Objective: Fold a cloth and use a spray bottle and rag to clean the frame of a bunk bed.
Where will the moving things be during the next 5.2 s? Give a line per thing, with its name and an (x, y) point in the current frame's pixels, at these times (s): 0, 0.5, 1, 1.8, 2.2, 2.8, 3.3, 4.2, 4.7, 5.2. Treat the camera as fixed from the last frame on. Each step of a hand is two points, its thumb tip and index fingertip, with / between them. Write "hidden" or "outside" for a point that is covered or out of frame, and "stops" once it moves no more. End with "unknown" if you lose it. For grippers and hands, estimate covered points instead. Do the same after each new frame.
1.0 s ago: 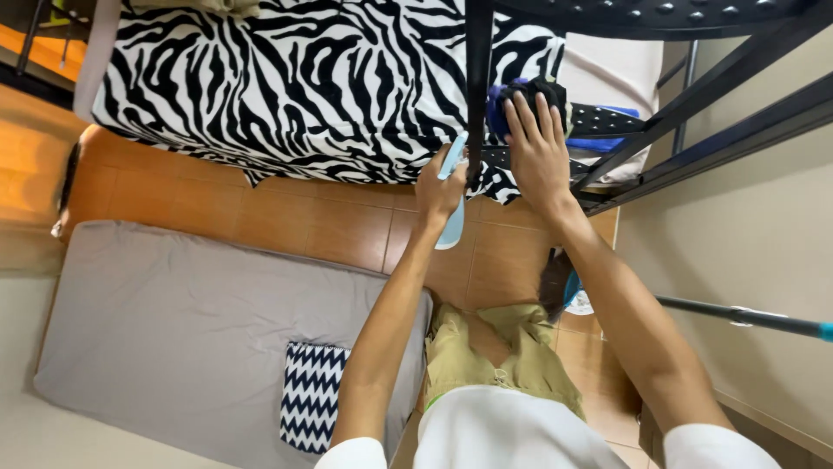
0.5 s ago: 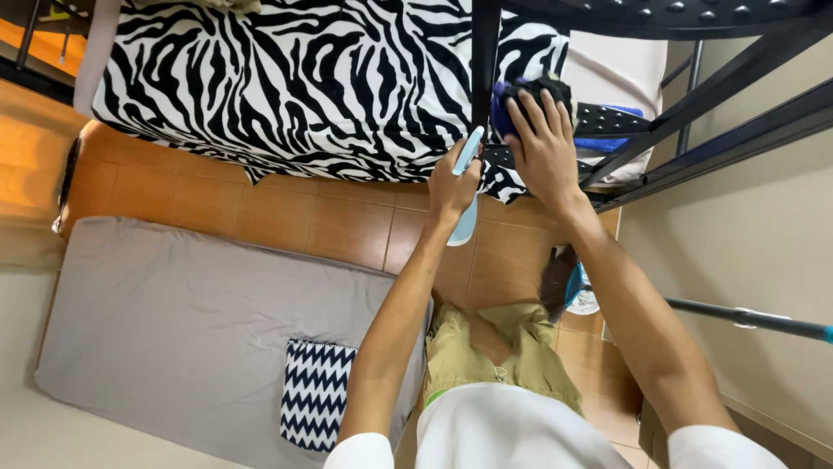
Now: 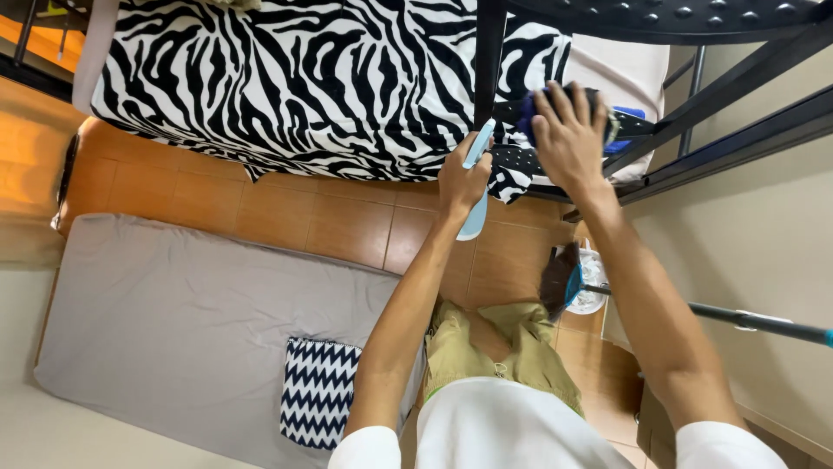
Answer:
light blue spray bottle: (474, 185) (475, 183) (465, 184) (458, 185) (450, 197) (487, 222) (497, 215) (500, 205) (496, 207) (489, 197)
dark blue and black rag: (566, 113) (599, 105) (530, 110) (577, 117) (542, 111) (589, 173) (593, 177) (583, 188) (570, 179) (557, 160)
left hand: (485, 158)/(490, 143) (486, 155)/(492, 141) (477, 150)/(481, 137) (469, 153)/(472, 137) (461, 162)/(463, 148) (502, 187)/(502, 180) (506, 183)/(504, 182) (510, 173)/(511, 173) (507, 178)/(505, 178) (496, 170)/(499, 165)
right hand: (535, 121)/(537, 94) (587, 93)/(602, 82) (521, 111)/(532, 88) (573, 108)/(581, 93) (533, 128)/(530, 99) (600, 181)/(601, 154) (602, 179)/(607, 161) (592, 188)/(596, 173) (578, 175)/(581, 163) (554, 163)/(559, 146)

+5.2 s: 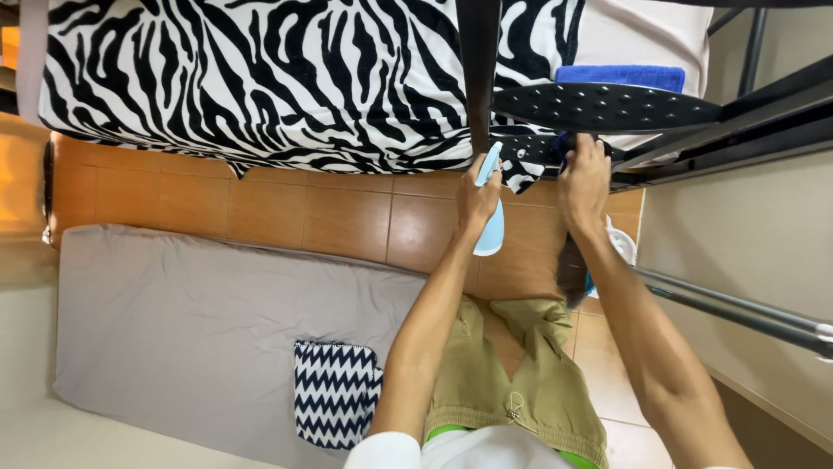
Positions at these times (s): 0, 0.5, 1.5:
light blue spray bottle: (489, 203) (468, 215) (480, 208)
dark blue and black rag: (573, 150) (567, 155) (521, 146)
left hand: (496, 169)/(499, 162) (473, 184)/(475, 175) (487, 178)/(489, 167)
right hand: (569, 154)/(574, 132) (554, 161)/(557, 128) (513, 160)/(510, 128)

